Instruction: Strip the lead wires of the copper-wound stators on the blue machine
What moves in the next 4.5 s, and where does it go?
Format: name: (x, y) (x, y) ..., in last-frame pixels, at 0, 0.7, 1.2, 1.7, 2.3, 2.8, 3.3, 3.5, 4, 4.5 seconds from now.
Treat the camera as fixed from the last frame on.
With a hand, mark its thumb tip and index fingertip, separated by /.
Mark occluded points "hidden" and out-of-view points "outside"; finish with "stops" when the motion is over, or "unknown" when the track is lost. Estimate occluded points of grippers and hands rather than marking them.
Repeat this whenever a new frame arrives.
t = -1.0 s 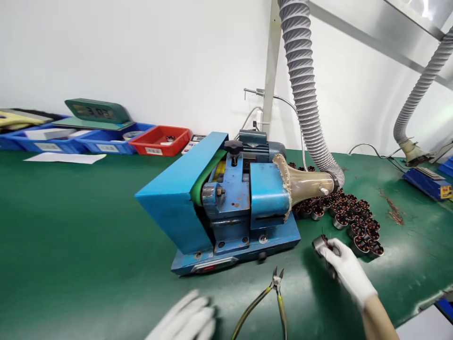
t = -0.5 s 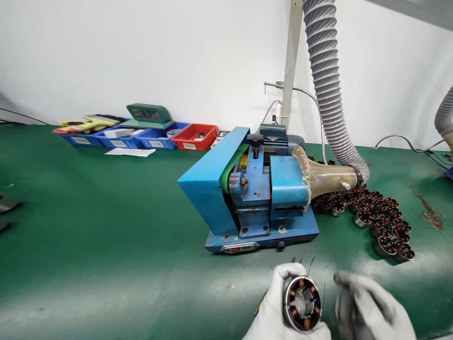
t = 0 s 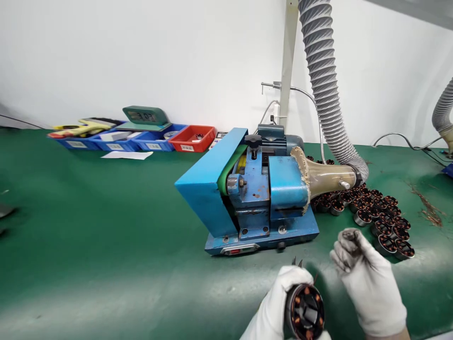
copper-wound stator: (305, 312) (293, 228) (294, 272) (292, 282) (303, 299) (289, 246) (291, 227) (291, 227) (291, 267) (291, 304)
left hand: (327, 336)/(312, 284) (295, 231)/(289, 220) (304, 283)/(290, 245) (307, 302)/(289, 251) (308, 300)/(301, 273) (292, 244)/(276, 236) (300, 226)/(284, 218) (300, 227)/(285, 218) (306, 268)/(284, 243) (297, 304)/(289, 266)
right hand: (353, 241)/(347, 245) (281, 228)/(287, 220) (294, 271)/(292, 253) (328, 288)/(317, 252) (304, 262)/(304, 268) (279, 253)/(287, 233) (284, 223)/(288, 220) (285, 224)/(289, 218) (287, 267)/(289, 247) (328, 258)/(323, 253)

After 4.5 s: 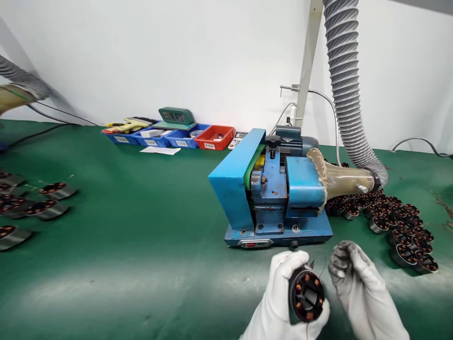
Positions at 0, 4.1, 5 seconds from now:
copper-wound stator: (306, 295) (63, 213) (63, 213)
copper-wound stator: hidden (309, 251) (310, 264)
left hand: (311, 296)/(306, 259) (310, 256)/(299, 236) (319, 277)/(305, 240)
right hand: (344, 256)/(339, 251) (293, 261)/(306, 236) (307, 279)/(312, 246)

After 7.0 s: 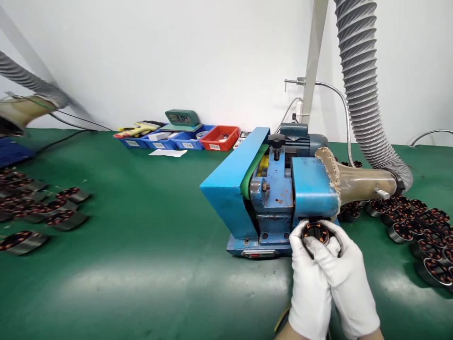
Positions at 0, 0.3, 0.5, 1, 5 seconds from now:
copper-wound stator: (316, 236) (318, 236) (317, 236) (325, 316) (79, 200)
copper-wound stator: (434, 273) (434, 273) (434, 273) (434, 273) (322, 301)
right hand: (308, 238)/(313, 226) (309, 235)/(314, 227) (308, 232)/(313, 224) (334, 307)/(335, 296) (382, 274)/(373, 263)

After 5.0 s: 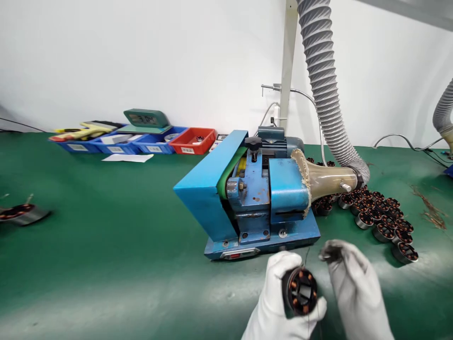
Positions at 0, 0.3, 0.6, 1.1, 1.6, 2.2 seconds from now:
copper-wound stator: (300, 291) (292, 248) (291, 229) (293, 273) (291, 266) (289, 257)
left hand: (310, 300)/(296, 262) (295, 246)/(284, 232) (286, 227)/(285, 223) (308, 277)/(291, 248) unknown
right hand: (340, 251)/(335, 245) (279, 256)/(288, 235) (281, 232)/(287, 221) (291, 283)/(294, 251) (343, 273)/(327, 263) (279, 271)/(289, 240)

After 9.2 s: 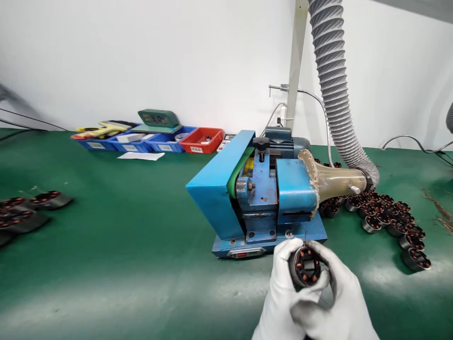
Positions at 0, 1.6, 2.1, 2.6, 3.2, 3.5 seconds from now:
copper-wound stator: (306, 267) (306, 276) (303, 287) (307, 278) (311, 268) (295, 241)
left hand: (315, 277)/(298, 247) (317, 279)/(307, 255) (326, 313)/(304, 258) unknown
right hand: (300, 280)/(309, 246) (298, 287)/(305, 255) (373, 268)/(358, 278) (369, 270)/(352, 264) (310, 273)/(311, 245) (286, 241)/(294, 227)

